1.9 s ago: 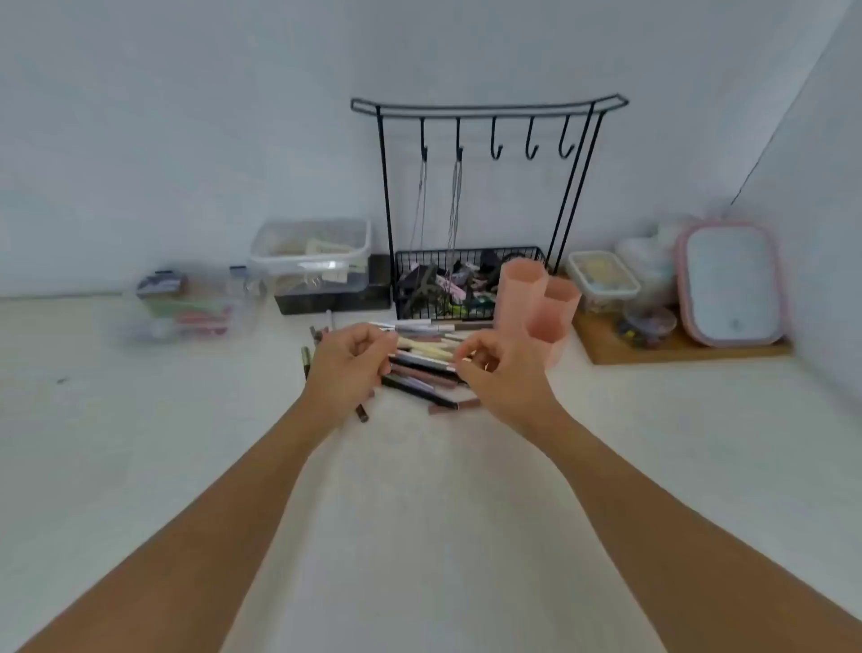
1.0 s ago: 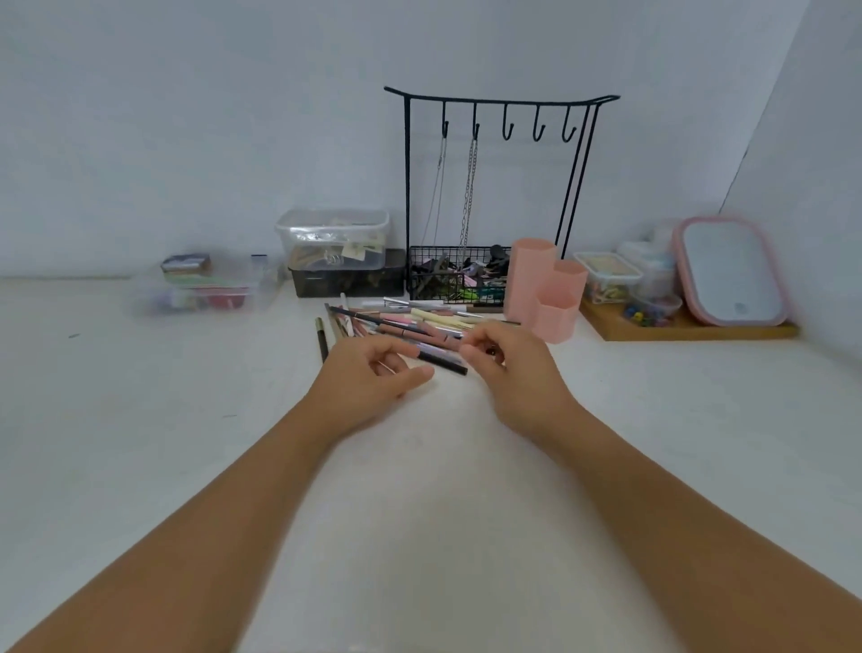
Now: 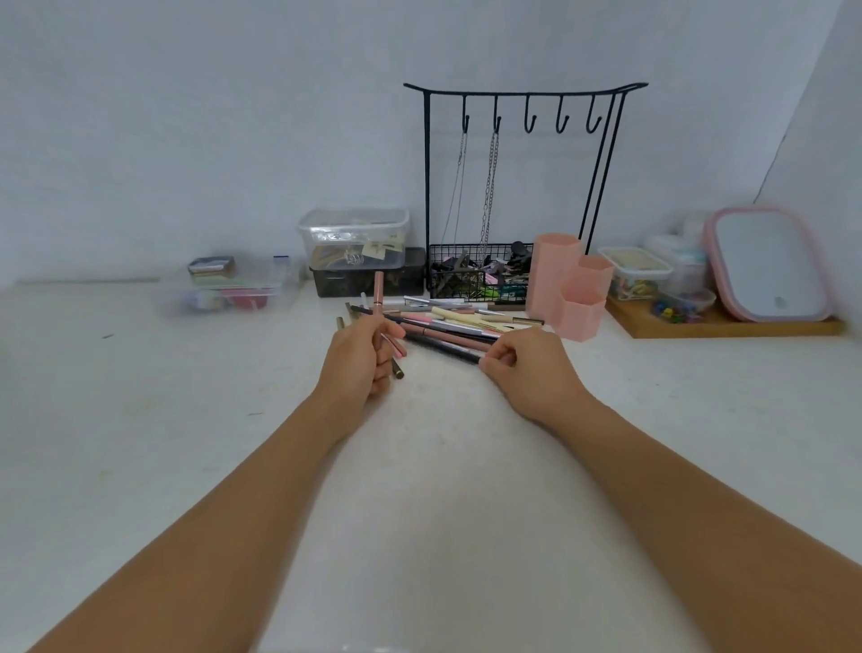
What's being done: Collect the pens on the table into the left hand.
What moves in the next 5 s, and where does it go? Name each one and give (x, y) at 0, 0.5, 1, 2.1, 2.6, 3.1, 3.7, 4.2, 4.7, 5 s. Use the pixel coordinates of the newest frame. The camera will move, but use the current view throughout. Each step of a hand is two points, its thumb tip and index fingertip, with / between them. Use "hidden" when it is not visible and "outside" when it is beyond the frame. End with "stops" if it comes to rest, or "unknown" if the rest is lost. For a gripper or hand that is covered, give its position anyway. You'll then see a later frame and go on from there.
dusty pink pen: (379, 296) (395, 292) (378, 292) (415, 280) (408, 279) (398, 278) (397, 276) (388, 276) (392, 277) (402, 276)
black pen: (442, 347) (387, 302) (371, 300) (405, 285) (398, 292) (385, 288) (388, 286) (377, 284) (381, 285) (389, 284)
dusty pink pen: (451, 338) (450, 337) (448, 337) (390, 288) (398, 280) (390, 279) (393, 277) (383, 277) (387, 278) (396, 277)
cream pen: hidden hidden hidden (487, 325) (482, 333) (474, 267) (406, 273) (393, 267) (398, 271) (412, 268)
cream pen: hidden hidden hidden hidden hidden (492, 327) (481, 326) (474, 325) (478, 271) (430, 286)
left hand: (383, 322)/(401, 337) (423, 309)/(425, 339) (397, 313)/(403, 334) (430, 292)/(431, 341) (435, 289)/(434, 320) (427, 291)/(428, 316) (430, 292)/(430, 323) (422, 292)/(432, 305) (432, 289)/(434, 320) (426, 276)/(440, 321)
right hand: (483, 359)/(485, 370) (423, 361)/(417, 369) (489, 340)/(490, 346) (429, 354)/(423, 355) (513, 335)/(513, 335) (513, 292)/(511, 294) (424, 336)/(425, 332) (498, 331)/(501, 327) (483, 284)/(483, 288) (431, 300)/(430, 304)

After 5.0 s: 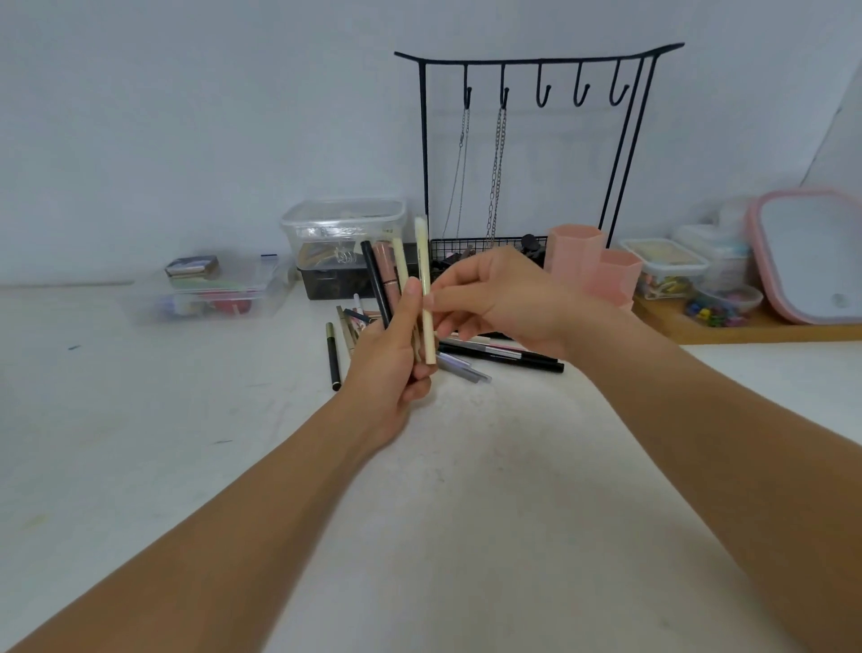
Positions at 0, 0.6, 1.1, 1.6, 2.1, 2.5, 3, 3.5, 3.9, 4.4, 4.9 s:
dusty pink pen: (391, 280) (370, 279) (358, 280) (363, 279) hidden hidden hidden hidden hidden hidden hidden
black pen: (379, 288) (358, 284) (347, 286) (351, 285) (375, 284) (365, 283) (371, 289) (375, 288) (362, 284) (385, 289) (378, 288)
dusty pink pen: (387, 280) (366, 279) (356, 280) (361, 279) (391, 276) (377, 278) (381, 280) (384, 281) (389, 285) (395, 289) hidden
cream pen: (403, 269) (378, 271) (365, 274) (370, 270) (399, 267) (385, 272) (392, 276) (395, 274) hidden hidden hidden
cream pen: (426, 291) (380, 273) (368, 276) (373, 274) (402, 270) (388, 275) (395, 279) (398, 277) (394, 303) hidden hidden
silver pen: hidden (465, 344) (457, 337) (419, 279) (380, 267) (365, 267) (366, 267) (367, 271) (344, 277) (365, 283) (389, 270)
black pen with white lettering: hidden hidden hidden hidden hidden (496, 350) (495, 350) (446, 268) (413, 292) (408, 289) (402, 290)
left hand: (420, 278)/(438, 332) (420, 286)/(399, 329) (404, 286)/(406, 324) (412, 276)/(415, 311) (417, 294)/(430, 321) (428, 287)/(407, 329) (429, 296)/(417, 333) (428, 290)/(430, 325) (407, 283)/(436, 324) (449, 303)/(438, 345) (446, 310)/(433, 327)
right hand: (427, 307)/(427, 311) (462, 316)/(466, 316) (495, 349)/(498, 349) (409, 325)/(409, 333) (414, 347)/(415, 346) (504, 344)/(525, 344) (512, 366)/(523, 352) (445, 304)/(449, 305) (417, 328)/(425, 327) (418, 358)/(424, 348) (513, 358)/(524, 348)

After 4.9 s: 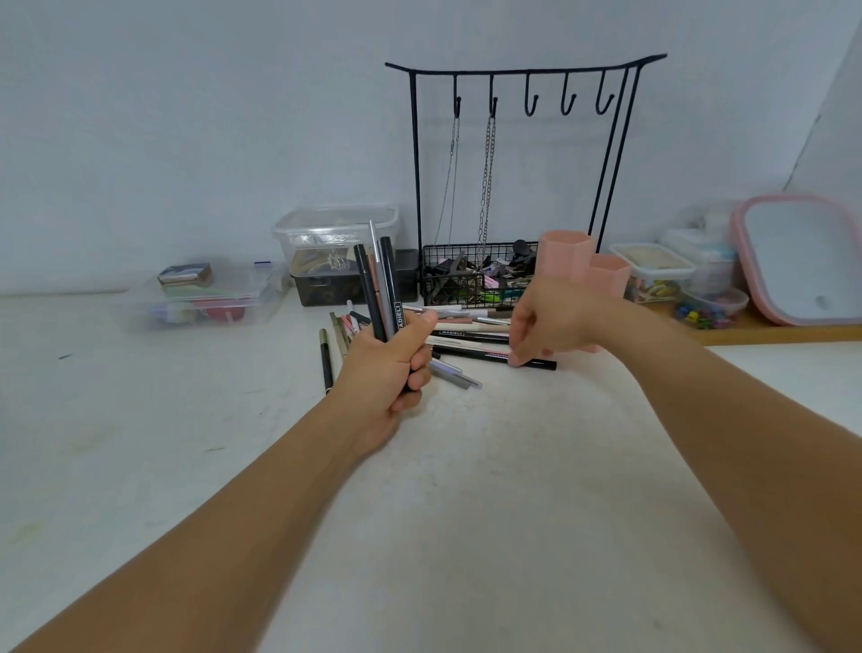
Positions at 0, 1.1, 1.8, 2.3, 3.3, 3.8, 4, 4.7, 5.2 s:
silver pen: (381, 276) hidden (348, 276) (349, 276) (359, 277) (369, 276) (366, 280) (353, 277) (358, 278)
black pen with white lettering: (395, 296) (384, 311) (366, 295) (368, 295) (373, 286) (381, 290) (378, 293) hidden hidden
black pen: (496, 357) (413, 301) (373, 290) (375, 290) hidden hidden hidden hidden hidden
white pen with tan cap: hidden hidden (451, 326) (457, 329) (376, 265) (387, 269) stops
black pen with white lettering: (471, 337) (471, 337) (471, 337) (471, 337) (471, 337) (471, 337) (457, 337) (371, 291) (379, 301)
left hand: (438, 315)/(426, 332) (418, 293)/(450, 334) (417, 305)/(412, 340) (418, 305)/(410, 343) (420, 309)/(431, 344) (425, 313)/(416, 334) (423, 317)/(420, 326) (426, 294)/(418, 325) (418, 300)/(423, 335)
right hand: (505, 362)/(516, 352) (424, 327)/(423, 327) (494, 338)/(493, 332) (495, 340)/(500, 332) (402, 363)/(412, 362) (492, 341)/(488, 337) (493, 345)/(494, 344) (407, 344)/(402, 342) (423, 337)/(426, 335)

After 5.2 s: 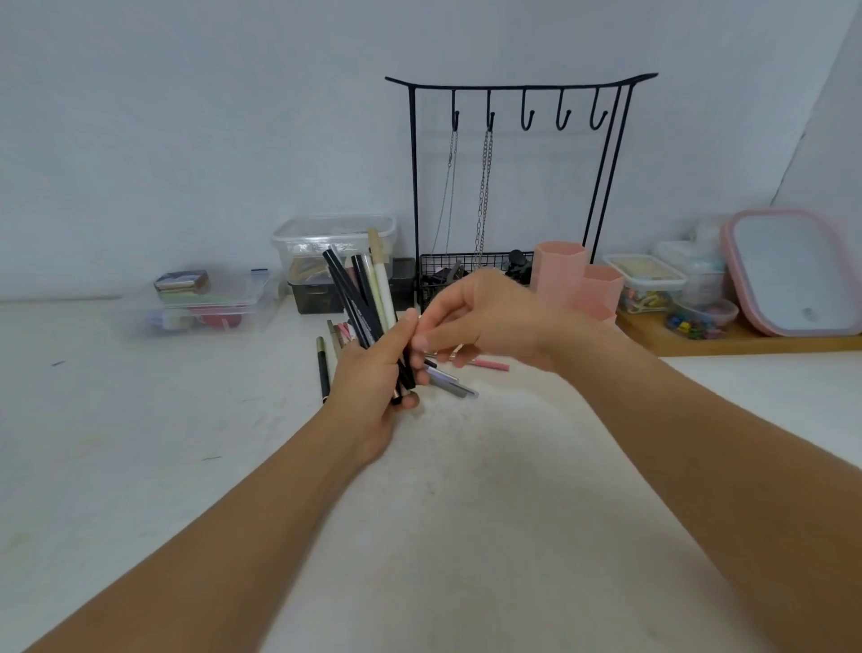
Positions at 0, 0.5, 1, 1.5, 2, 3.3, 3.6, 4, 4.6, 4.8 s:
white pen with tan cap: (382, 283) (387, 286) (384, 285) (377, 278) (367, 277) (365, 278) (376, 273) hidden hidden hidden
black pen with white lettering: (382, 312) (378, 295) (374, 296) (361, 298) (348, 293) (359, 302) (363, 296) (360, 300) hidden hidden
white pen: hidden (475, 350) (454, 274) (385, 317) (365, 303) (379, 312) (375, 302) (376, 308) (367, 299) (368, 298)
clear pen with pink ends: (464, 360) (464, 360) (464, 360) (458, 359) (453, 357) (394, 320) (389, 291) (381, 294) hidden hidden
white pen with grey cap: hidden hidden hidden hidden hidden hidden (459, 328) (465, 327) (386, 297) (386, 304)
left hand: (417, 310)/(421, 344) (424, 319)/(404, 338) (423, 314)/(417, 336) (425, 316)/(428, 340) (408, 310)/(398, 329) (418, 318)/(419, 340) (421, 315)/(410, 333) (423, 314)/(405, 337) (414, 301)/(411, 338) (428, 315)/(418, 326)
right hand: (421, 346)/(424, 344) (515, 355)/(513, 348) (470, 316)/(469, 319) (403, 367)/(404, 360) (481, 363)/(495, 359) (475, 295)/(492, 299) (505, 331)/(509, 331) (504, 336)/(509, 343) (405, 344)/(398, 355) (410, 357)/(402, 357)

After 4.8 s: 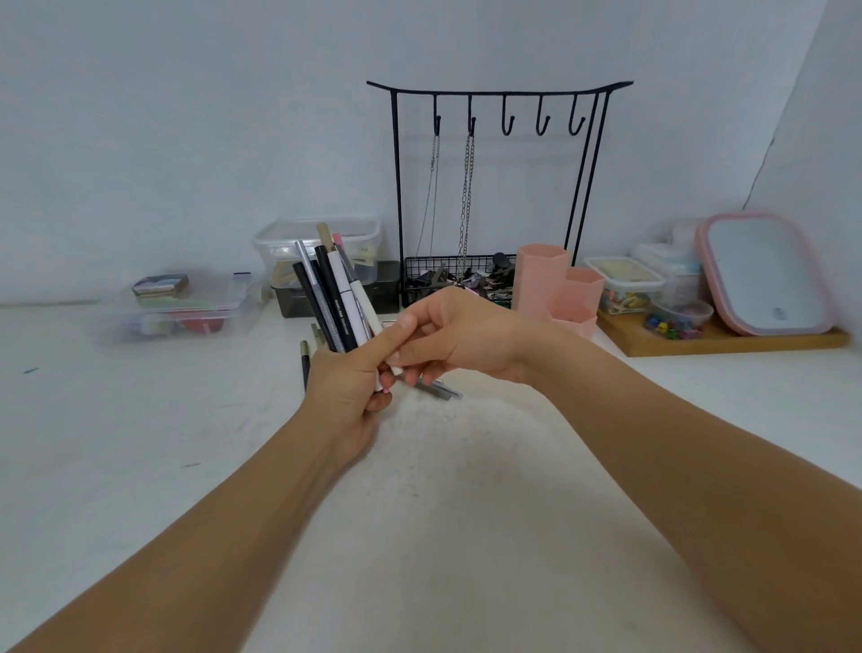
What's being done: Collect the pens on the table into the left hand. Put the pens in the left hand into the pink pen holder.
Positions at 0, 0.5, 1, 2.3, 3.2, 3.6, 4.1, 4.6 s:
pink pen holder: (556, 292) (556, 292) (556, 292) (556, 292) (556, 336) (566, 325) stops
white pen with grey cap: (368, 307) (365, 316) (358, 313) (369, 314) (397, 306) hidden hidden hidden
gold pen: hidden hidden (462, 341) (377, 305) (390, 314) (420, 322) (437, 301) (443, 353)
left hand: (411, 318)/(401, 329) (401, 332)/(400, 345) (398, 325)/(388, 337) (401, 309)/(415, 340) (423, 340)/(415, 345) (448, 349)/(444, 364) (449, 384)/(444, 370) (395, 363)/(398, 402)
right hand: (393, 360)/(385, 360) (432, 331)/(436, 329) (506, 339)/(502, 344) (392, 357)/(396, 363) (560, 381)/(576, 366) (396, 315)/(424, 323) (386, 331)/(392, 345) (389, 352)/(401, 357)

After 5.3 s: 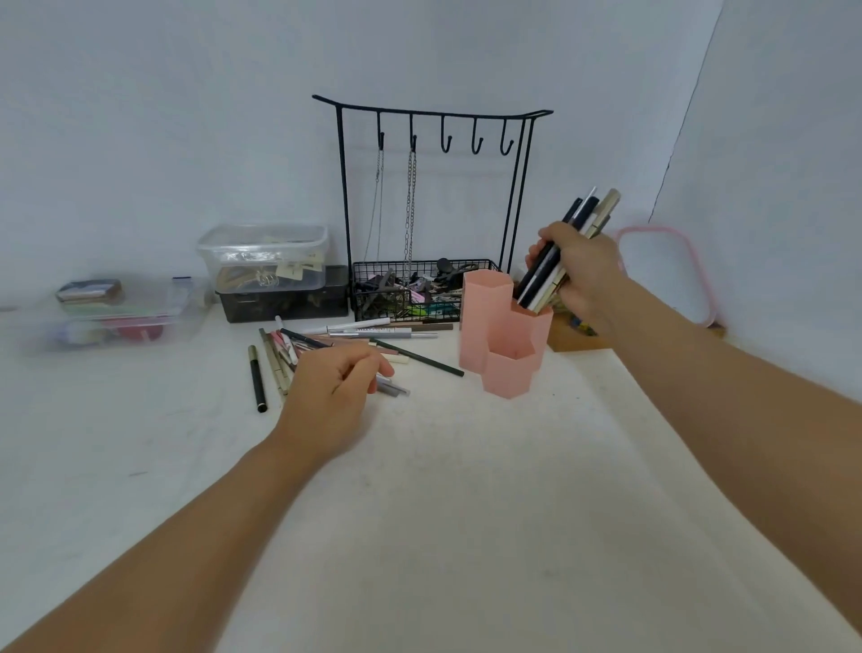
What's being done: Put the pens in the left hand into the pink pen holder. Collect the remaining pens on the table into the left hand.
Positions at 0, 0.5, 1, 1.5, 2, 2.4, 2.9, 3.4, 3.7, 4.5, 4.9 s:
gold pen: (572, 253) (553, 266) (552, 279) stops
gold pen: hidden hidden hidden hidden hidden hidden (302, 360) (259, 315) (198, 316) (227, 306) (237, 300)
black pen with olive cap: (257, 378) (257, 378) (257, 378) (271, 374) (285, 369) (299, 364) (287, 355) (287, 355) (287, 355) (285, 305) (247, 313)
left hand: (368, 357)/(394, 378) (366, 353)/(394, 374) (349, 344)/(380, 364) (301, 323)/(317, 332) (276, 338)/(293, 351) (277, 347)/(295, 352) (278, 351)/(293, 353) (268, 310)/(293, 337) (233, 331)/(247, 350) (272, 307)/(284, 333) (276, 315)/(285, 345)
right hand: (537, 237)/(547, 237) (505, 272)/(505, 281) (494, 304)/(516, 283) (383, 327)/(370, 314) (401, 359)/(398, 330) (337, 384)/(352, 375) (330, 381)/(345, 387) (299, 352)/(309, 367) (281, 380)/(306, 373) (316, 335)/(315, 348) (290, 366)/(289, 373)

